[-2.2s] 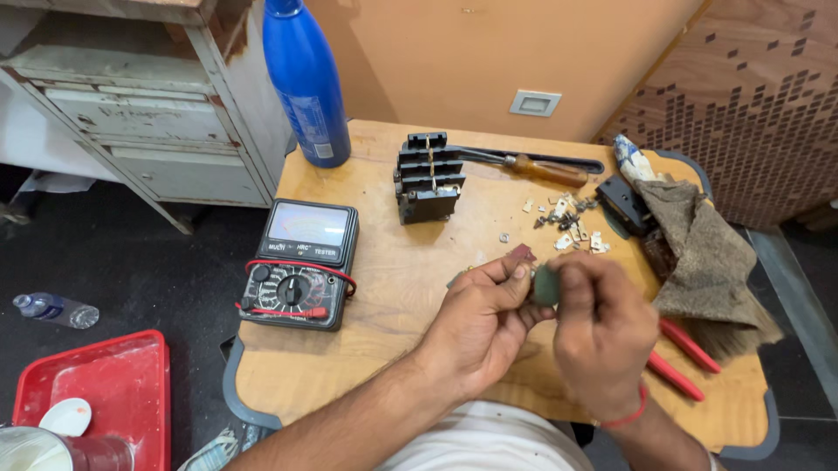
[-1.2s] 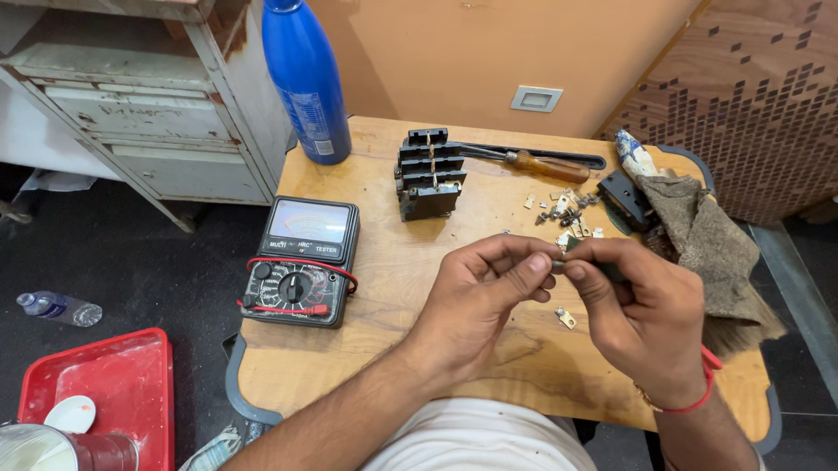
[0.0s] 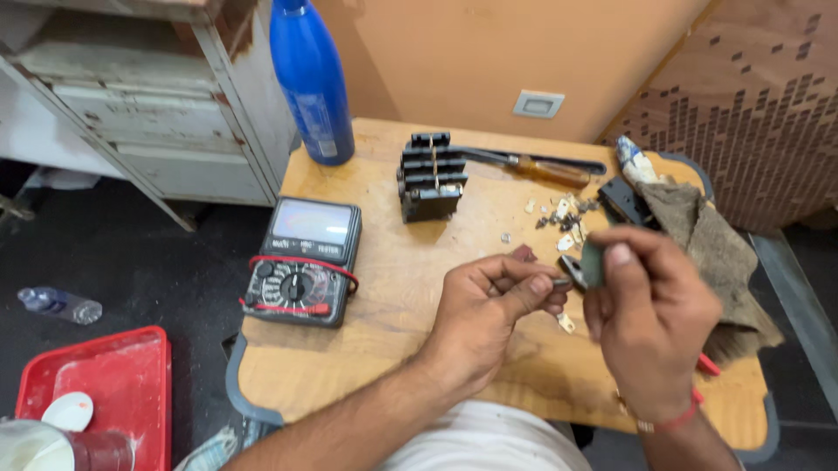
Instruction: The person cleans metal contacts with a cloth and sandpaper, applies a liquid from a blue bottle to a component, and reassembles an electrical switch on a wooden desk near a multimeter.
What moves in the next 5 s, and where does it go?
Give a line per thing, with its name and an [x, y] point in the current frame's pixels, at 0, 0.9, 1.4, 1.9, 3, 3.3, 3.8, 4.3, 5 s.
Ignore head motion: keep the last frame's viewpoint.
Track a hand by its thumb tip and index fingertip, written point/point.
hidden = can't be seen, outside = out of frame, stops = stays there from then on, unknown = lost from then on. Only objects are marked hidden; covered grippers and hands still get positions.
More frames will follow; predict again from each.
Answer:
green sandpaper piece: [592, 264] [596, 265] [558, 274] [538, 242] [500, 253] stops
grey-brown cloth: [707, 249] [707, 249] [707, 249] [707, 249] [688, 259] [558, 275] [562, 283] [577, 291] [588, 299]
small metal screw: [560, 283] [556, 277] [541, 271] [526, 265] [563, 268] hidden hidden hidden hidden
left hand: [547, 283]/[554, 282] [538, 275]/[545, 279] [529, 265]/[535, 279] [505, 258]/[516, 271] [550, 279]/[556, 264] [549, 292]/[529, 246] [546, 280]/[543, 251] [565, 288]/[546, 274] [561, 287]/[571, 262]
right hand: [615, 256]/[596, 246] [613, 262]/[598, 249] [578, 264]/[565, 257] [545, 250]/[538, 237] [733, 281]/[738, 266] [596, 277]/[578, 256] [574, 285]/[565, 254] [592, 262]/[578, 270] [586, 277]/[586, 255]

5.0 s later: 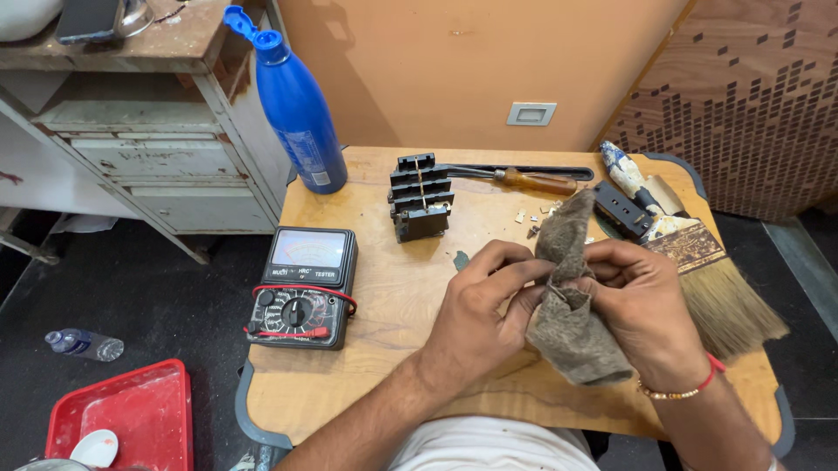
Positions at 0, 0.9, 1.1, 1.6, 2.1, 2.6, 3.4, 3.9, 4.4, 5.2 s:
grey-brown cloth: [570, 301] [555, 304] [549, 303] [713, 273] [679, 259] stops
small metal screw: hidden hidden hidden [464, 253] [477, 250] [469, 240] [493, 265] [486, 271] stops
small square metal nut: [499, 247] [499, 247] [499, 247] [499, 247] [499, 247] [514, 262] [500, 275] stops
left hand: [541, 291]/[549, 266] [525, 304]/[533, 277] [509, 307]/[522, 273] [460, 262]/[455, 261] [478, 263]/[484, 248] [468, 249]/[471, 235] [488, 274]/[494, 258] [478, 275]/[483, 257] [479, 281]/[488, 261] [479, 272]/[491, 264]
right hand: [574, 279]/[573, 257] [568, 275]/[561, 259] [561, 275]/[559, 260] [721, 218]/[727, 211] [522, 245]/[516, 230] [535, 275]/[523, 267] [508, 274]/[504, 280] [494, 283]/[501, 277] [507, 282]/[509, 272] [508, 273]/[508, 259]

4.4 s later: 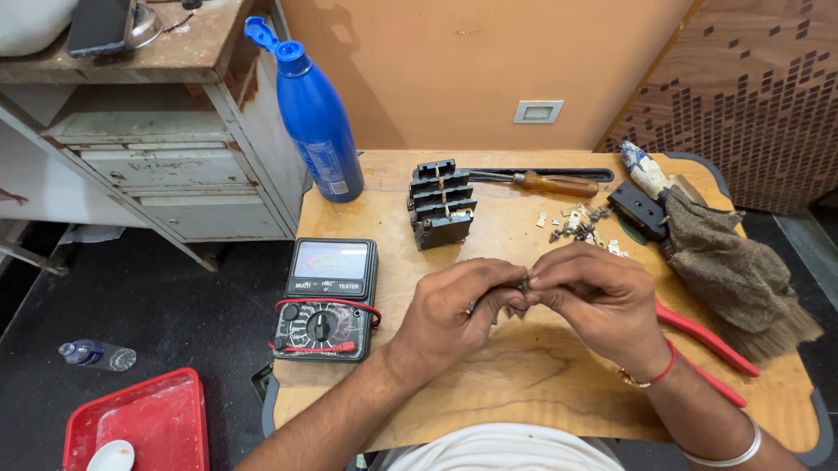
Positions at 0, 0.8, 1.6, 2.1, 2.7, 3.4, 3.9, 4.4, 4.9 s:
blue flip-top bottle: [318, 126] [318, 126] [318, 126] [357, 126] [575, 160] [549, 173] [579, 196] [606, 211] [608, 211]
small metal screw: [522, 284] [522, 285] [482, 246] [481, 248] [489, 255] [495, 264] [500, 267] [525, 235] [526, 237]
small square metal nut: [526, 284] [524, 285] [485, 246] [484, 247] [491, 253] [498, 264] [502, 265] [526, 234] [528, 236]
left hand: [509, 292]/[519, 272] [508, 283]/[520, 274] [485, 258]/[481, 240] [483, 257]/[477, 241] [493, 266]/[486, 249] [501, 276]/[498, 256] [502, 275]/[484, 238] [520, 248]/[519, 237] [521, 248]/[521, 238]
right hand: [536, 291]/[538, 282] [537, 283]/[538, 269] [329, 137]/outside [349, 56]/[353, 16] [612, 76]/[620, 58] [528, 215]/[561, 123] [566, 233]/[580, 148] [601, 238]/[592, 178] [607, 231]/[588, 185]

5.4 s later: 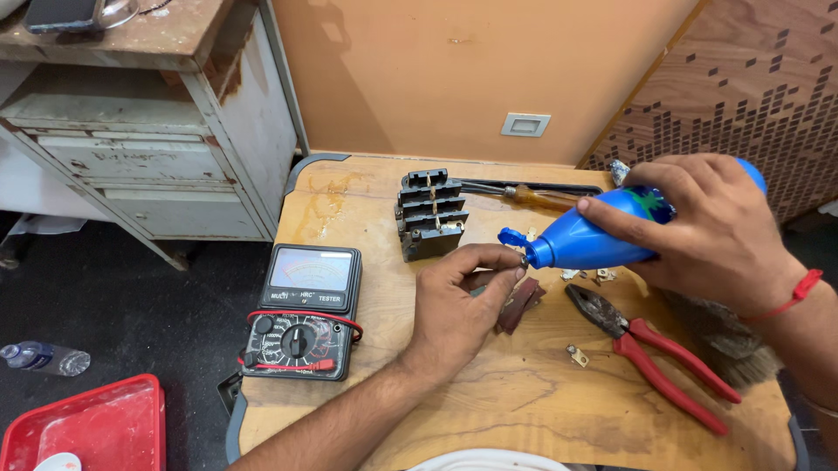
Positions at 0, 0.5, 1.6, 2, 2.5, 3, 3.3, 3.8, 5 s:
blue flip-top bottle: [622, 225] [632, 200] [316, 126] stops
small metal screw: [524, 262] [520, 262] [408, 249] [404, 239] [476, 257] [536, 274] [568, 282] hidden [576, 265]
small square metal nut: [523, 258] [521, 261] [409, 249] [406, 237] [477, 256] [539, 272] [573, 281] hidden hidden
left hand: [513, 273]/[517, 260] [514, 277]/[510, 257] [423, 259]/[407, 238] [407, 242]/[413, 218] [509, 275]/[499, 254] [548, 302]/[551, 292] [561, 288]/[565, 290] [566, 288]/[568, 275] [562, 286]/[575, 259]
right hand: [617, 256]/[584, 214] [607, 242]/[631, 147] [312, 171]/[320, 66] [370, 141]/[371, 72] [537, 286]/[520, 259] [578, 302]/[573, 288] [600, 297]/[590, 273] [588, 288]/[590, 276] [586, 284]/[594, 272]

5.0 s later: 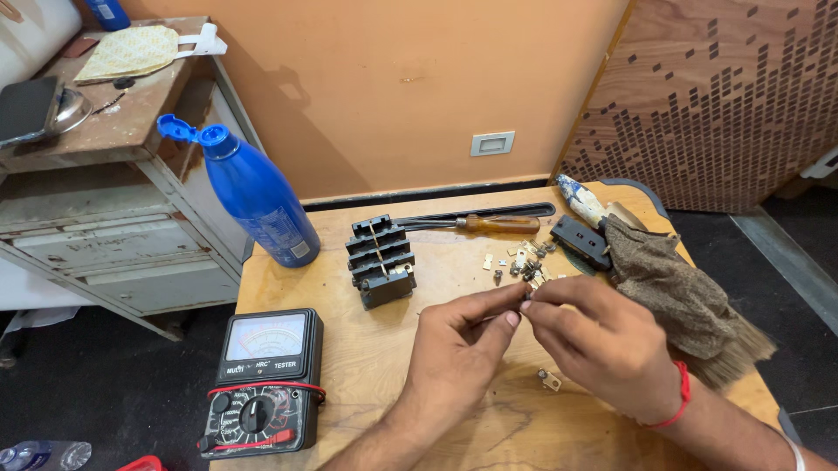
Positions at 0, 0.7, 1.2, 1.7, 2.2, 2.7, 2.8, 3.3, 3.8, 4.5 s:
grey-brown cloth: [670, 288] [670, 288] [670, 288] [636, 283] [484, 315] [489, 318] [479, 311] [482, 328] [495, 309] [494, 337]
small metal screw: [526, 296] [526, 305] [507, 310] hidden hidden hidden hidden hidden hidden hidden
small square metal nut: hidden [527, 305] [508, 310] hidden hidden hidden hidden hidden hidden hidden
left hand: [515, 319]/[525, 289] [519, 317]/[519, 305] [503, 314]/[503, 314] [483, 303]/[485, 297] [460, 300]/[466, 298] [449, 285]/[459, 287] [451, 281]/[460, 280] [466, 293]/[475, 296] [480, 314]/[481, 291] [472, 301]/[477, 288]
right hand: [533, 316]/[535, 305] [532, 315]/[546, 306] [557, 300]/[556, 285] [641, 260]/[644, 236] [490, 309]/[463, 272] [486, 287]/[483, 275] [485, 292]/[481, 268] [488, 317]/[491, 300] [496, 283]/[507, 275] [497, 318]/[497, 294]

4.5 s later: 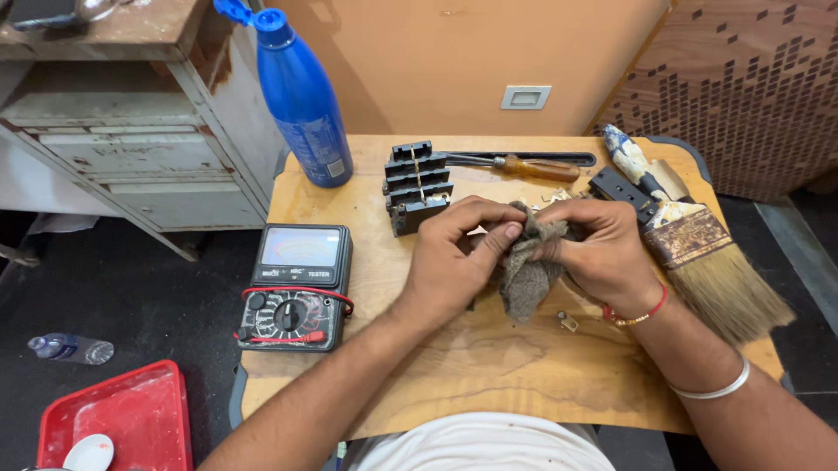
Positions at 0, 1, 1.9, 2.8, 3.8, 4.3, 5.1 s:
grey-brown cloth: [528, 266] [516, 266] [579, 192] [589, 202] [585, 200] [537, 227] [536, 249]
left hand: [513, 228]/[519, 216] [509, 231]/[516, 230] [544, 299]/[561, 282] [547, 307]/[570, 238] [551, 302]/[575, 257] [532, 301]/[557, 276] [514, 244]/[512, 227]
right hand: [529, 252]/[532, 229] [545, 237]/[528, 202] [593, 171]/[577, 159] [606, 158]/[589, 164] [635, 175]/[601, 168] [545, 214]/[539, 224] [543, 215]/[525, 214]

